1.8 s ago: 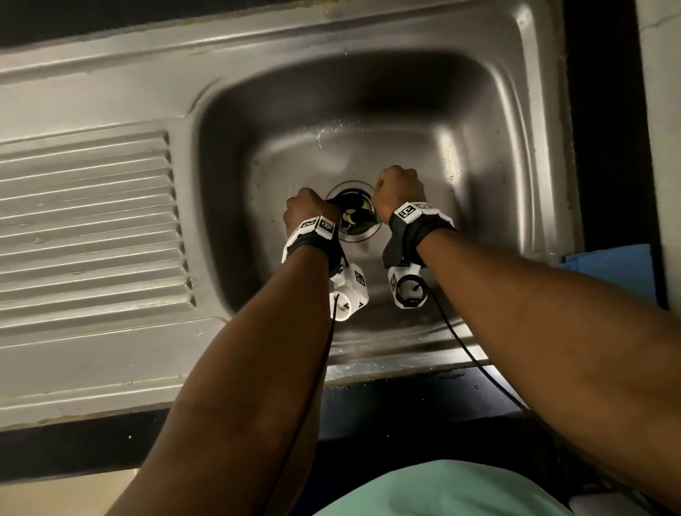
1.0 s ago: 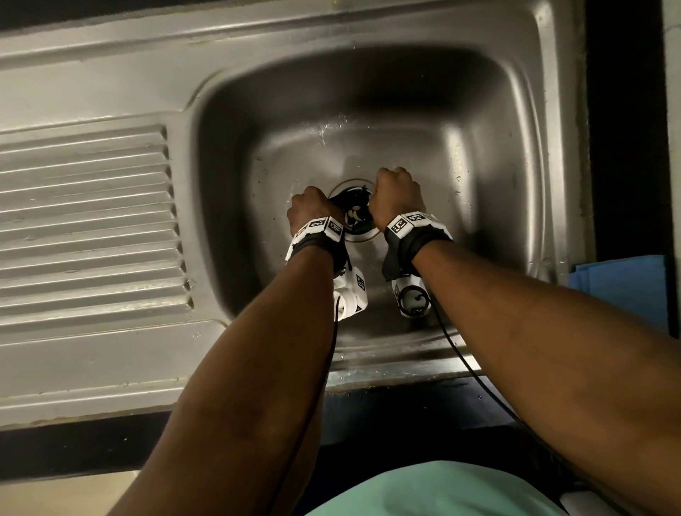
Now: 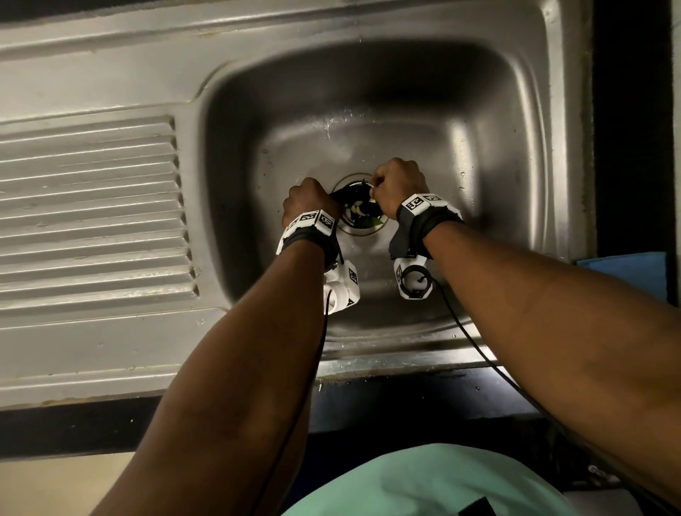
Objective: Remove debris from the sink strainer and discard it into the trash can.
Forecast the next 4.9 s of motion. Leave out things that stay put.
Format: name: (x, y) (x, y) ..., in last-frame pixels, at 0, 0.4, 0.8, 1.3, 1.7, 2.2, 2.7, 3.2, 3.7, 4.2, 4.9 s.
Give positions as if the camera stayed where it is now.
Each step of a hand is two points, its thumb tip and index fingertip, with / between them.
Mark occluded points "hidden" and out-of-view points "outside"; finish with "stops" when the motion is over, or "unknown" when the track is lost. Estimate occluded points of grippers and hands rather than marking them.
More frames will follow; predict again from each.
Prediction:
round metal sink strainer: (361, 204) (360, 204) (359, 205) (359, 197) (331, 192) (188, 242) outside outside (63, 470) (151, 414) (163, 409)
green leaves and food scraps: (360, 204) (360, 204) (359, 204) (359, 196) (331, 191) (190, 232) outside outside (69, 461) (154, 410) (166, 404)
left hand: (336, 199)/(315, 194) (330, 197)/(327, 184) (325, 193)/(331, 186) (321, 188)/(323, 173) (305, 181)/(298, 168) (172, 275)/(157, 237) outside outside (85, 478)/(43, 481) (172, 420)/(142, 423) (183, 413)/(154, 417)
right hand: (371, 192)/(370, 188) (385, 188)/(380, 186) (378, 191)/(374, 189) (378, 188)/(374, 184) (356, 175)/(353, 174) (207, 218)/(201, 216) outside outside (55, 447)/(59, 438) (154, 399)/(150, 393) (179, 390)/(177, 389)

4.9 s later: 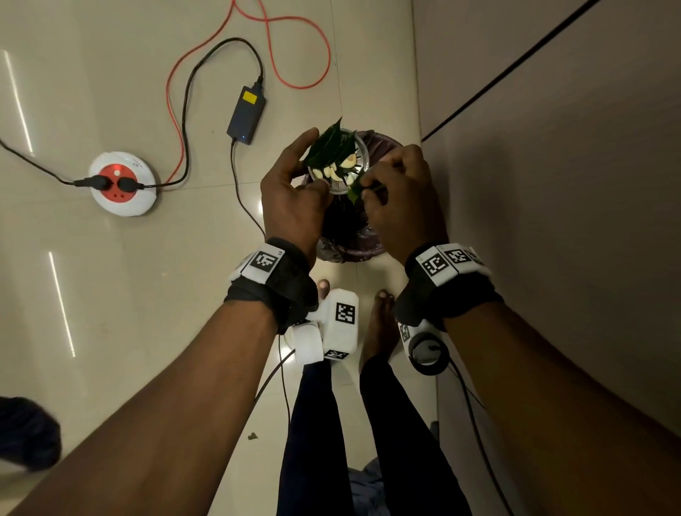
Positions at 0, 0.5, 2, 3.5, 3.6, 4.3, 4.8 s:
round metal sink strainer: (338, 163) (340, 168) (348, 180) (341, 184) (342, 183) (344, 184) (349, 182)
green leaves and food scraps: (335, 160) (336, 162) (342, 189) hidden hidden hidden hidden
left hand: (319, 201)/(315, 137) (321, 206)/(319, 142) (329, 211)/(334, 157) (329, 208)/(330, 158) (329, 209)/(332, 159) (332, 190)/(330, 156) (327, 201)/(333, 154)
right hand: (367, 190)/(368, 186) (362, 187)/(366, 187) (352, 197)/(351, 188) (350, 195)/(351, 193) (344, 197)/(342, 189) (382, 189)/(384, 194) (368, 185)/(372, 195)

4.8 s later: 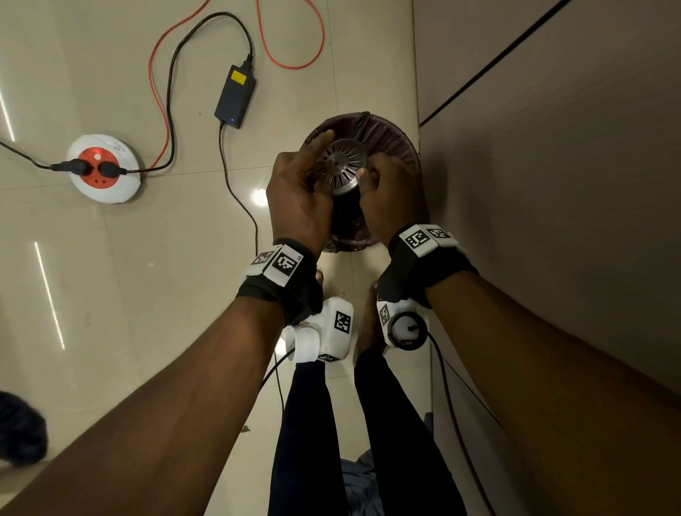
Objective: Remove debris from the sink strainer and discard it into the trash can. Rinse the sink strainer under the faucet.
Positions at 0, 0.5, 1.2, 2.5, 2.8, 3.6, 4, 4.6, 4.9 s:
round metal sink strainer: (342, 166) (358, 154) hidden hidden hidden hidden hidden hidden hidden
left hand: (318, 186)/(325, 135) (336, 187)/(341, 117) unknown
right hand: (362, 169)/(367, 180) (395, 152)/(380, 154) unknown

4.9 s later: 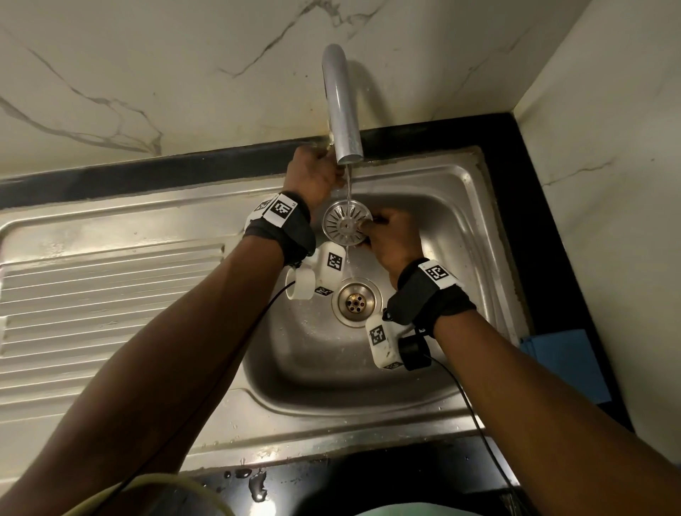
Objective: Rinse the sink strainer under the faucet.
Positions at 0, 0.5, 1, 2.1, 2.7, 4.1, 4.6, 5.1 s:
round metal sink strainer: (347, 222) (349, 223) (356, 218) (356, 222) (358, 227) (357, 233) (350, 238) (352, 242)
left hand: (339, 152)/(345, 163) (335, 163)/(346, 167) (343, 228)/(350, 217) (333, 224)/(351, 221) (339, 232)/(357, 222) (338, 231)/(354, 235) (339, 235)/(350, 244) (337, 241)/(349, 247)
right hand: (363, 226)/(356, 220) (363, 224)/(358, 218) (369, 219)/(366, 209) (343, 223)/(360, 211) (354, 208)/(361, 211) (342, 211)/(355, 223) (361, 200)/(353, 219) (343, 207)/(343, 220)

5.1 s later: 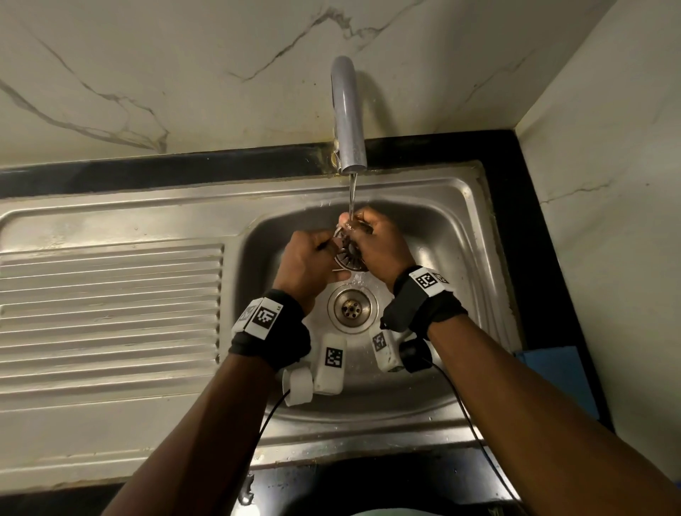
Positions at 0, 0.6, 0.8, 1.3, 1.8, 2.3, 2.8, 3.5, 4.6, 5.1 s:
round metal sink strainer: (351, 249) (357, 246) (355, 250) (344, 242) (351, 241) (336, 229) (352, 227) (353, 236) stops
left hand: (336, 247)/(348, 253) (339, 245)/(353, 249) (337, 244)/(352, 250) (318, 237)/(332, 238) (327, 234)/(340, 230) (315, 219)/(325, 211) (327, 231)/(345, 223) (342, 240)/(358, 229) (336, 238)/(352, 226) (338, 242)/(346, 222)
right hand: (344, 215)/(343, 227) (342, 217)/(343, 224) (336, 221)/(337, 230) (356, 220)/(343, 220) (351, 210)/(346, 215) (349, 247)/(345, 209) (328, 254)/(350, 207) (362, 203)/(355, 216) (361, 232)/(352, 219) (347, 236)/(347, 222)

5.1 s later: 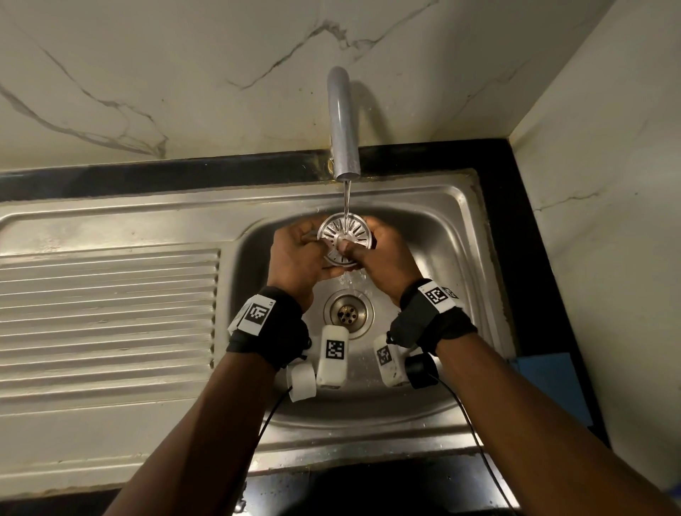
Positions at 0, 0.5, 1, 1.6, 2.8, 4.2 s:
round metal sink strainer: (345, 239) (346, 241) (351, 235) (346, 247) (348, 244) (349, 258)
left hand: (333, 248)/(341, 228) (332, 239)/(339, 234) (331, 235)/(335, 229) (339, 238)/(355, 235) (348, 253)/(354, 241) (337, 243)/(349, 241)
right hand: (342, 242)/(343, 228) (345, 233)/(346, 232) (362, 240)/(356, 213) (349, 236)/(346, 222) (345, 230)/(341, 216) (339, 224)/(333, 230)

